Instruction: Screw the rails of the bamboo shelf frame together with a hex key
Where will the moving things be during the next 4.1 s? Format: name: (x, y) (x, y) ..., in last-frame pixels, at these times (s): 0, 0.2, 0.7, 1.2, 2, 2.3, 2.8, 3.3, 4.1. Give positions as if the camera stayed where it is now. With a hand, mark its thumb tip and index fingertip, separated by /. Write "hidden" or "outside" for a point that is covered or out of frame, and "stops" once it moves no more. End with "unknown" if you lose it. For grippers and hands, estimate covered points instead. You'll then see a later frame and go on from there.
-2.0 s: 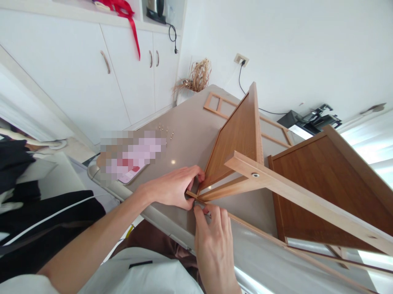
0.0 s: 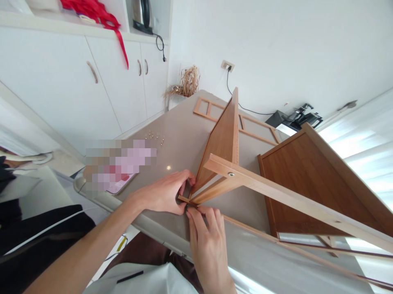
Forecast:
right hand: (196, 215)/(189, 211) (195, 215)/(189, 212) (193, 221)/(186, 217) (195, 219)/(187, 216) (194, 218)/(186, 215) (192, 217)/(186, 218) (191, 219)/(186, 216) (195, 221)/(187, 213) (191, 219)/(187, 217)

